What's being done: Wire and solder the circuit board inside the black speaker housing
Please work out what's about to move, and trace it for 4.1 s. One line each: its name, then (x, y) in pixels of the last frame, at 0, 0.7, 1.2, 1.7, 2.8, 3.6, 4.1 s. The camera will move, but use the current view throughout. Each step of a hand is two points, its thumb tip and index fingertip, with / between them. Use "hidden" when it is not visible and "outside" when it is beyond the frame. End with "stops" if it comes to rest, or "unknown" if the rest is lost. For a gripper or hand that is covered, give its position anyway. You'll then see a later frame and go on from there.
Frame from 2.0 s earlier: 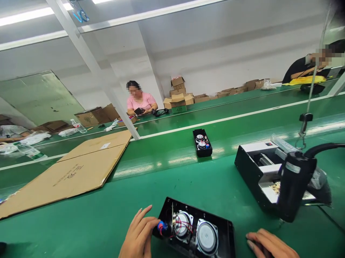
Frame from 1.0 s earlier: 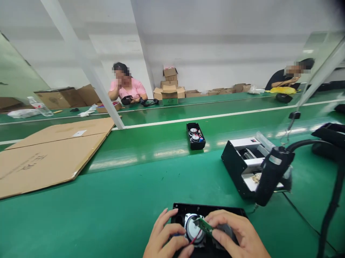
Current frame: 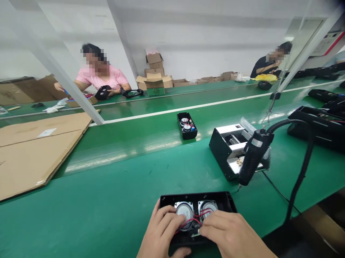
black speaker housing with two drivers: (197, 219) (198, 221) (198, 203) (198, 188) (197, 197) (195, 195) (202, 205)
small green circuit board with wires: (196, 233) (187, 239) hidden hidden hidden hidden hidden
left hand: (187, 239)/(186, 221) (173, 236)/(184, 224) unknown
right hand: (204, 232)/(200, 238) (197, 249)/(190, 243) unknown

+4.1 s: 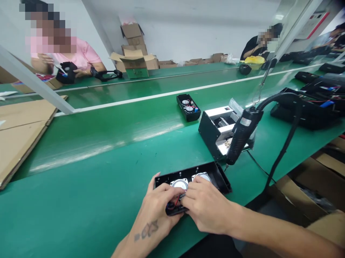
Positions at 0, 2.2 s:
black hanging electric screwdriver: (243, 135) (243, 181)
left hand: (179, 209)/(185, 194) (186, 202)/(193, 189)
right hand: (187, 211)/(186, 211) (188, 209)/(194, 183)

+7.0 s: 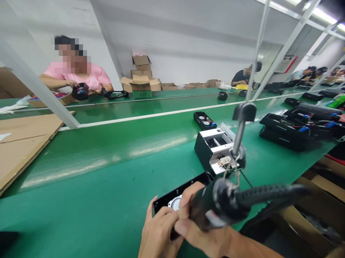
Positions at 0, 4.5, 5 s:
black speaker housing with two drivers: (183, 204) (204, 199) (204, 199)
black hanging electric screwdriver: (213, 206) (289, 153) (319, 194)
right hand: (188, 225)/(191, 201) (260, 145)/(265, 144) (292, 199)/(277, 187)

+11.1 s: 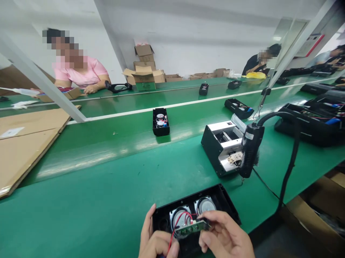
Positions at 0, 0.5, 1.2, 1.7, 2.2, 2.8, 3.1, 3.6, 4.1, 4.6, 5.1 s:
small green circuit board with wires: hidden (196, 234) (181, 222) (183, 227) (186, 230) (184, 233) (181, 229) (199, 224) (188, 246) (189, 248) hidden

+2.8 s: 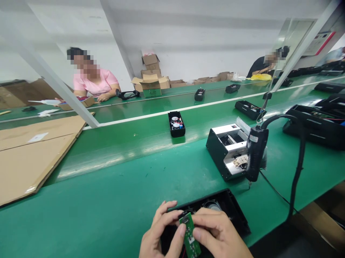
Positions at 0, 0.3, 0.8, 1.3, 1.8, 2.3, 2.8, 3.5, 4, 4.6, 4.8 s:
black speaker housing with two drivers: (205, 222) (205, 222) (199, 221) (203, 225) (204, 223) (202, 219) (196, 206) (197, 205) (200, 207) (200, 219) (201, 218)
small green circuit board with wires: (190, 234) (187, 230) (204, 225) (194, 248) (195, 251) hidden hidden hidden hidden hidden hidden
left hand: (178, 227)/(180, 215) (180, 235)/(184, 226) (178, 239)/(178, 231) outside/(188, 246) (183, 247)/(190, 247) (188, 244)/(190, 242) (186, 223)/(177, 210) (188, 224)/(177, 211) (190, 238)/(185, 231) (181, 242)/(188, 238) (184, 238)/(190, 240)
right hand: (189, 230)/(179, 232) (191, 230)/(179, 229) (211, 227)/(197, 221) (200, 247)/(197, 250) (209, 250)/(198, 255) (200, 240)/(193, 241) (189, 227)/(192, 209) (187, 225)/(187, 209) (193, 233)/(192, 225) (197, 235)/(195, 245) (199, 237)/(196, 247)

